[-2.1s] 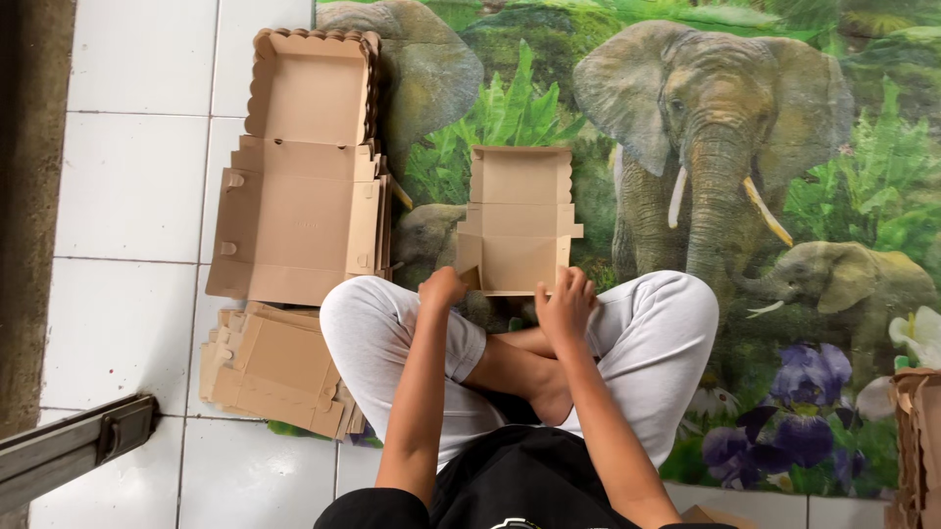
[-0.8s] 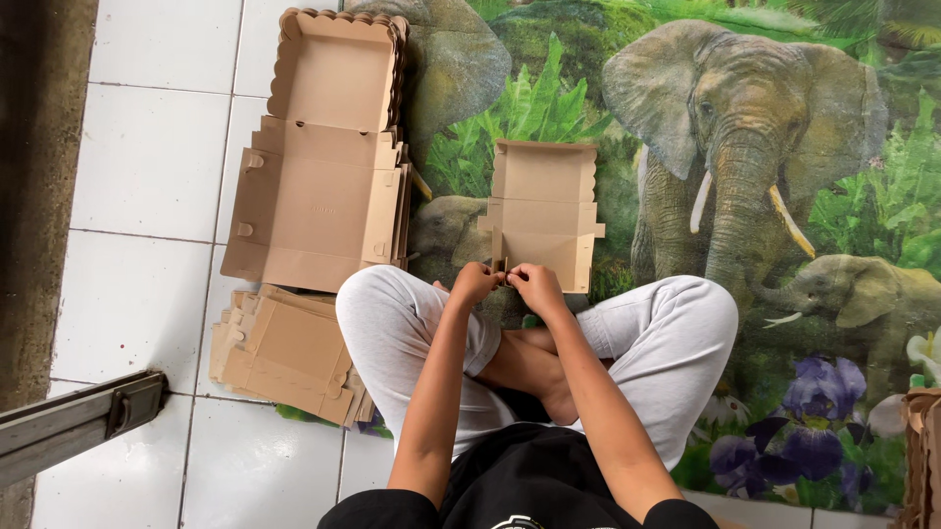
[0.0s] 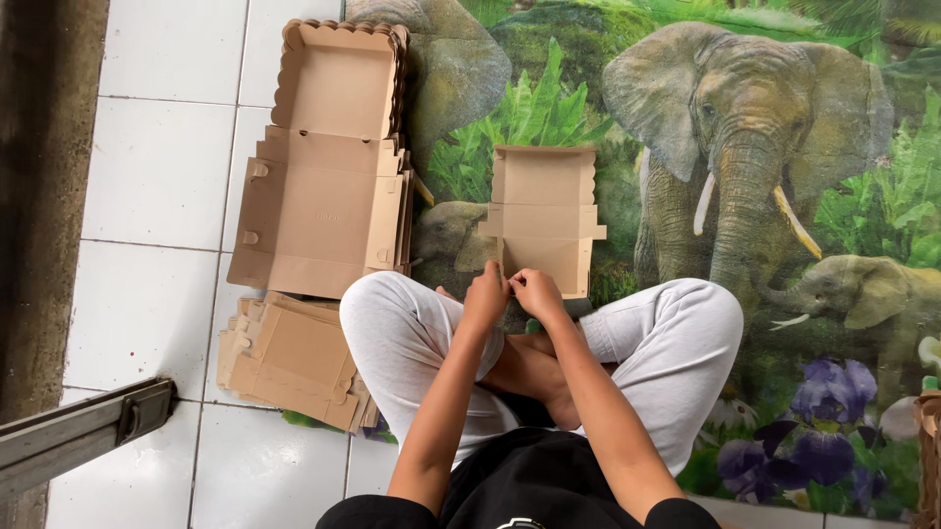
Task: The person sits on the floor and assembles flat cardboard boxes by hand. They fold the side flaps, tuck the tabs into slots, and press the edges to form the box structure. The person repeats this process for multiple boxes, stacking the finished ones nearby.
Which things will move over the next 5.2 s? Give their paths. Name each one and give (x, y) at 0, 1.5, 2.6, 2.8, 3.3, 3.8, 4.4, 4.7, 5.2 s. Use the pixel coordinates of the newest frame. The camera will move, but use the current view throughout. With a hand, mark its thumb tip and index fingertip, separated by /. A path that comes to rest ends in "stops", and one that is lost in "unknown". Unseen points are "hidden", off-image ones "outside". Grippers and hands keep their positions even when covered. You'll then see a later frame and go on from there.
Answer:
small brown cardboard box: (543, 223) (549, 222) (543, 246) stops
left hand: (501, 278)/(496, 268) (504, 233)/(510, 229) (503, 220)/(496, 234) (542, 240)/(532, 236) (584, 262)/(569, 261) (579, 262)/(571, 267) (577, 260)/(563, 264) (577, 258)/(560, 260) (570, 259)/(564, 266)
right hand: (511, 283)/(510, 284) (583, 250)/(582, 235) (579, 250)/(577, 261) (579, 252)/(576, 260) (580, 242)/(569, 254) (584, 265)/(582, 269) stops

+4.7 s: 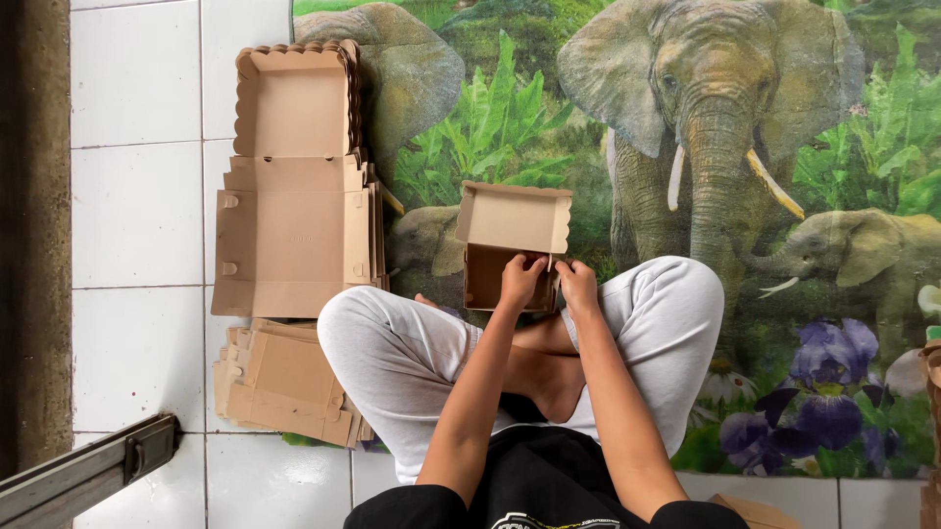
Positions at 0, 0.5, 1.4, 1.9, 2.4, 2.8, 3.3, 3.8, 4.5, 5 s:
left hand: (548, 255)/(534, 258) (543, 256)/(540, 263) (533, 263)/(527, 263) (470, 284)/(448, 268) (466, 273)/(464, 277) (470, 269)/(467, 274) (479, 267)/(479, 271) (478, 266)/(474, 270) (478, 269)/(475, 264) (457, 230)/(439, 225)
right hand: (558, 261)/(558, 266) (558, 261)/(556, 265) (552, 258)/(555, 272) (525, 268)/(544, 260) (479, 268)/(479, 273) (483, 268)/(481, 269) (482, 265)/(484, 265) (481, 268)/(483, 268) (487, 269)/(493, 267) (568, 226)/(592, 216)

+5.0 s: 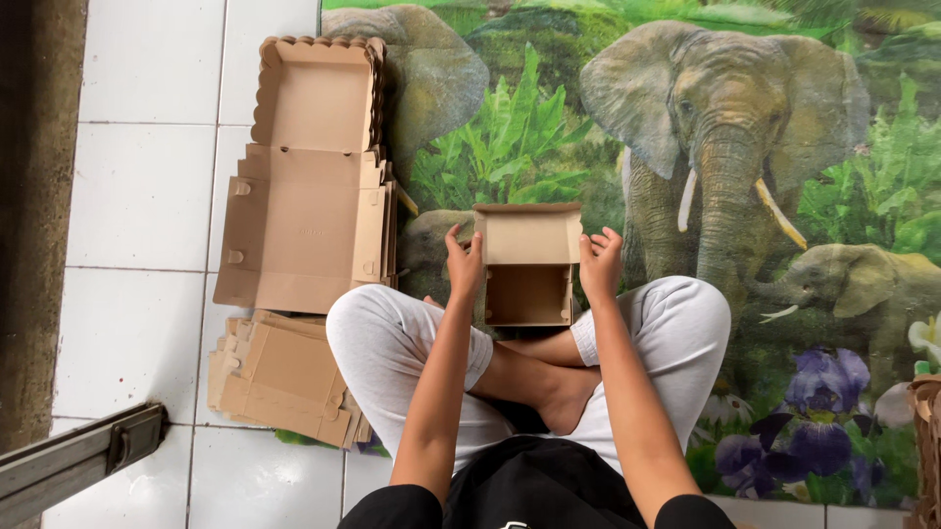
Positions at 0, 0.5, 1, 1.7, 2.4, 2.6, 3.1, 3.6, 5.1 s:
left hand: (475, 232)/(455, 226) (479, 223)/(481, 206) (582, 217)/(566, 209) (570, 230)/(563, 232) (570, 231)/(567, 234) (572, 231)/(570, 230) (561, 228)/(562, 226) (468, 234)/(461, 215) (498, 237)/(498, 238)
right hand: (584, 237)/(606, 229) (585, 221)/(584, 204) (574, 231)/(574, 220) (583, 230)/(582, 227) (584, 232)/(581, 233) (582, 233)/(580, 234) (566, 240)/(578, 226) (579, 209)/(582, 208) (511, 238)/(511, 238)

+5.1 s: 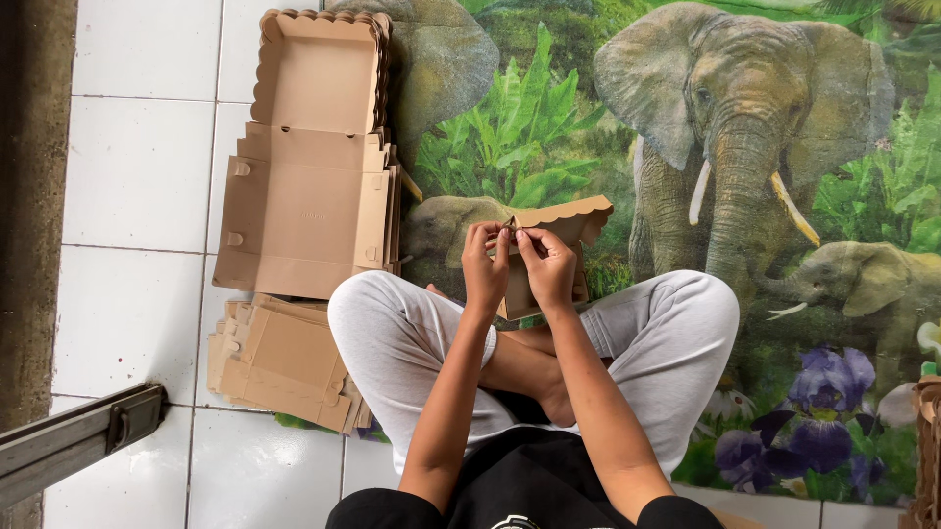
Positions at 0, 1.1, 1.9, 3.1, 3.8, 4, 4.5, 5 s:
left hand: (505, 230)/(504, 231) (508, 231)/(507, 233) (512, 238)/(515, 234) (489, 242)/(497, 215) (496, 263)/(476, 262) (500, 261)/(486, 263) (495, 262)/(483, 260) (514, 231)/(500, 204)
right hand: (519, 232)/(518, 231) (525, 233)/(518, 236) (525, 236)/(527, 237) (601, 248)/(597, 227) (567, 269)/(582, 262) (567, 272)/(574, 266) (564, 267)/(569, 260) (544, 237)/(552, 209)

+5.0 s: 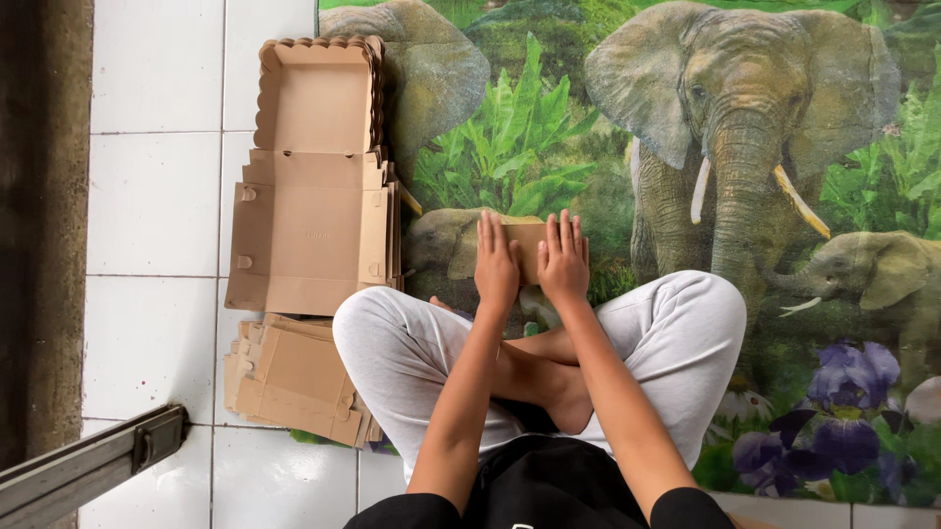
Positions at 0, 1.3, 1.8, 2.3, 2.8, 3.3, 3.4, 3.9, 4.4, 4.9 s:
small brown cardboard box: (528, 251) (775, 490) (772, 463) (780, 455) stops
large scalloped cardboard box blank: (313, 185) (313, 185) (313, 185) (313, 185) (392, 149) (379, 166) (377, 170) (335, 200) (472, 222) (559, 167)
left hand: (512, 239)/(497, 213) (764, 454)/(793, 449) (782, 452)/(819, 439) (452, 334)/(450, 317) (357, 284)/(360, 277) (365, 293)/(370, 283) (373, 283)/(379, 278) (354, 278)/(364, 277) (392, 244)/(401, 236) (450, 244)/(445, 238)
right hand: (543, 243)/(548, 214) outside (777, 520)/outside (658, 399)/(675, 382) (371, 298)/(384, 284) (385, 281)/(393, 288) (378, 277)/(384, 282) (357, 256)/(352, 254) (522, 377)/(500, 368) (564, 290)/(550, 286)

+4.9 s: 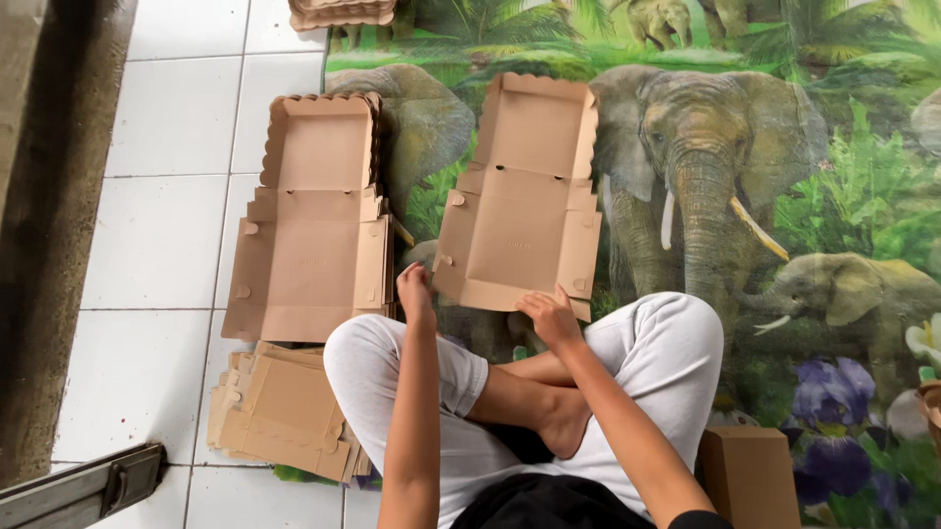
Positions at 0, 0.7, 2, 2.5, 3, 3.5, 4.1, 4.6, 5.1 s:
large scalloped cardboard box blank: (525, 201) (527, 197) (527, 195) (526, 194) (526, 193) (524, 198) (526, 206) (528, 214) (528, 221)
left hand: (422, 268)/(418, 263) (463, 296)/(435, 275) (496, 294)/(491, 285) (576, 480)/(557, 470) (579, 468)/(572, 440) (560, 482)/(556, 460) (552, 495)/(550, 474) (549, 490)/(546, 477) (553, 466)/(548, 465)
right hand: (531, 309)/(517, 306) (553, 308)/(551, 289) (562, 319)/(555, 291) (558, 312)/(550, 287) (554, 311)/(549, 286) (551, 312)/(548, 288) (552, 320)/(547, 296) (551, 327)/(545, 306) (550, 329)/(546, 313)

